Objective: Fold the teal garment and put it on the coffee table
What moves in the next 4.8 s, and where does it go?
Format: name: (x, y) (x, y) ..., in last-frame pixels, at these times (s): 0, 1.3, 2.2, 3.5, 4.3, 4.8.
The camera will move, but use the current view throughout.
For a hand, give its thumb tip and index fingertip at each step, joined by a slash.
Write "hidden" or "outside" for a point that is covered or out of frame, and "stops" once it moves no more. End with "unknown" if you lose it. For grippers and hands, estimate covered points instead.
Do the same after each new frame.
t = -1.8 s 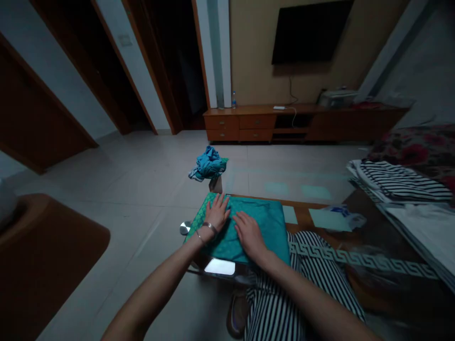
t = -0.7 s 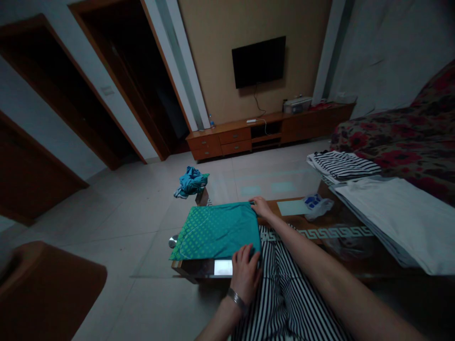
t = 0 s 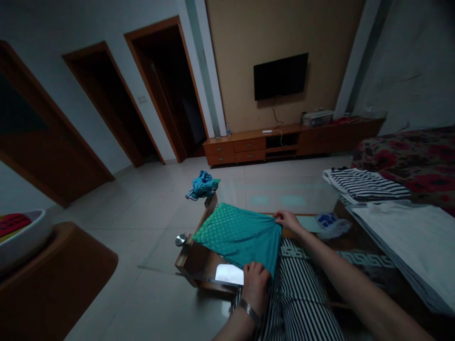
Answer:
teal garment with green pattern: (242, 237) (300, 242) (307, 218) (336, 221) (298, 214) (294, 257)
left hand: (266, 278)/(271, 282) (267, 238)/(267, 239) (250, 163)/(250, 157) (265, 154)/(269, 145) (265, 229)/(272, 230) (256, 298)/(267, 302)
right hand: (277, 221)/(274, 219) (366, 256)/(354, 238) (360, 171)/(349, 168) (393, 162)/(387, 159) (350, 236)/(335, 230) (364, 316)/(344, 306)

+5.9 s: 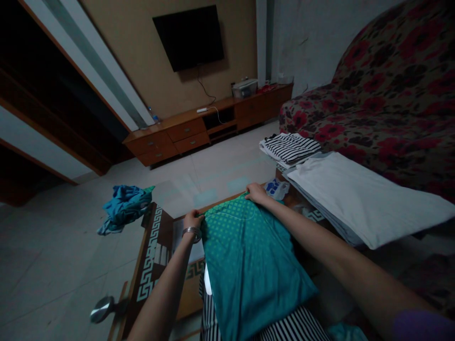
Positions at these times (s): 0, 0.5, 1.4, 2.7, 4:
teal garment with green pattern: (250, 263) (254, 273) (257, 269) (254, 272) (253, 268)
left hand: (203, 216)/(202, 216) (236, 209)/(234, 189) (216, 242)/(220, 249) (225, 227)/(230, 229) (237, 195)/(237, 193)
right hand: (247, 198)/(248, 193) (237, 204)/(235, 198) (284, 217)/(277, 220) (250, 240)/(241, 241) (300, 307)/(284, 273)

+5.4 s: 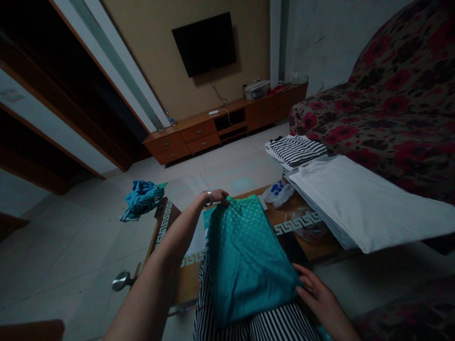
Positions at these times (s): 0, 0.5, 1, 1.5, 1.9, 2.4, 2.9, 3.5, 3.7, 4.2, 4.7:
teal garment with green pattern: (245, 258) (247, 259) (246, 260) (244, 257) (244, 268) (243, 272) (248, 281) (242, 265) (245, 261) (256, 202) (255, 176)
right hand: (297, 284)/(291, 267) (296, 285)/(291, 267) (298, 285)/(293, 266) (298, 286)/(297, 269) (296, 283)/(295, 267) (298, 299)/(292, 290) (270, 233)/(266, 226) (245, 216)/(251, 212) (246, 210)/(250, 208) (256, 167)/(260, 166) (257, 151)/(261, 148)

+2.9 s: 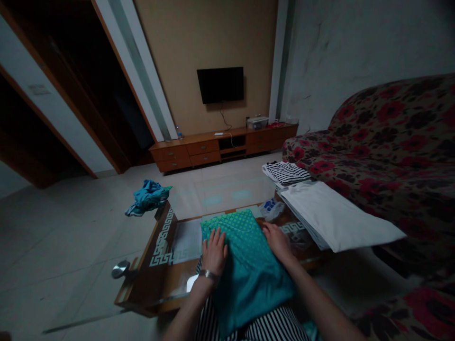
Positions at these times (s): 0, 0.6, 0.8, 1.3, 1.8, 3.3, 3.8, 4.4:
teal garment with green pattern: (245, 267) (239, 259) (242, 256) (253, 210) (253, 190) stops
blue ERKE T-shirt: (148, 193) (148, 193) (148, 193) (148, 193) (148, 193) (148, 193) (141, 177) (132, 154)
left hand: (223, 247)/(225, 234) (222, 238)/(215, 228) (224, 232)/(217, 223) (242, 193)/(235, 188) (244, 174)/(239, 172) (193, 208)/(197, 207) unknown
right hand: (266, 230)/(262, 226) (244, 218)/(249, 216) (246, 214)/(249, 213) (256, 182)/(259, 182) (256, 170)/(260, 169) (266, 217)/(262, 216) unknown

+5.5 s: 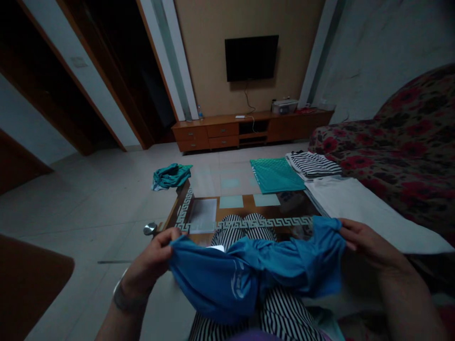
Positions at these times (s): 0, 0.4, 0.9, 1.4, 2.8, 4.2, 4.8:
blue ERKE T-shirt: (256, 268) (245, 250) (263, 249) (272, 247) (268, 252) (273, 253) (276, 253)
left hand: (177, 246)/(174, 248) (185, 232)/(180, 223) (179, 273)/(175, 271) (229, 285)/(230, 283) (200, 281)/(197, 286) (200, 289)/(199, 293) (202, 308)/(202, 307)
right hand: (329, 230)/(326, 232) (294, 219)/(294, 214) (292, 249)/(290, 247) (224, 267)/(222, 263) (275, 240)/(272, 236) (296, 262)/(288, 256) (327, 302)/(328, 308)

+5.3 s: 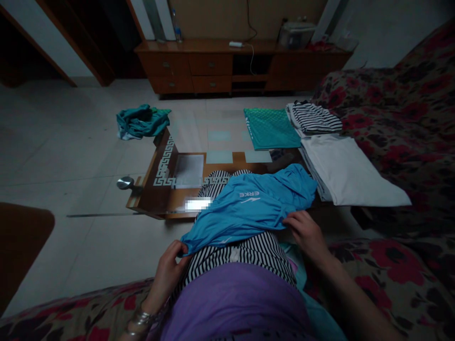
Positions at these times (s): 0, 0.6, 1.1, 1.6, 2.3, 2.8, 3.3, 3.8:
blue ERKE T-shirt: (252, 207) (251, 208) (251, 211) (250, 213) (250, 213) (246, 213) outside (301, 15)
left hand: (188, 254)/(185, 256) (181, 267)/(180, 268) (178, 265)/(176, 267) (181, 267)/(180, 268) (180, 266)/(177, 269) (144, 193)/(145, 192) unknown
right hand: (290, 225)/(282, 223) (278, 219)/(277, 219) (282, 233)/(275, 230) (279, 229)/(275, 226) (288, 237)/(288, 238) (319, 186)/(316, 183) unknown

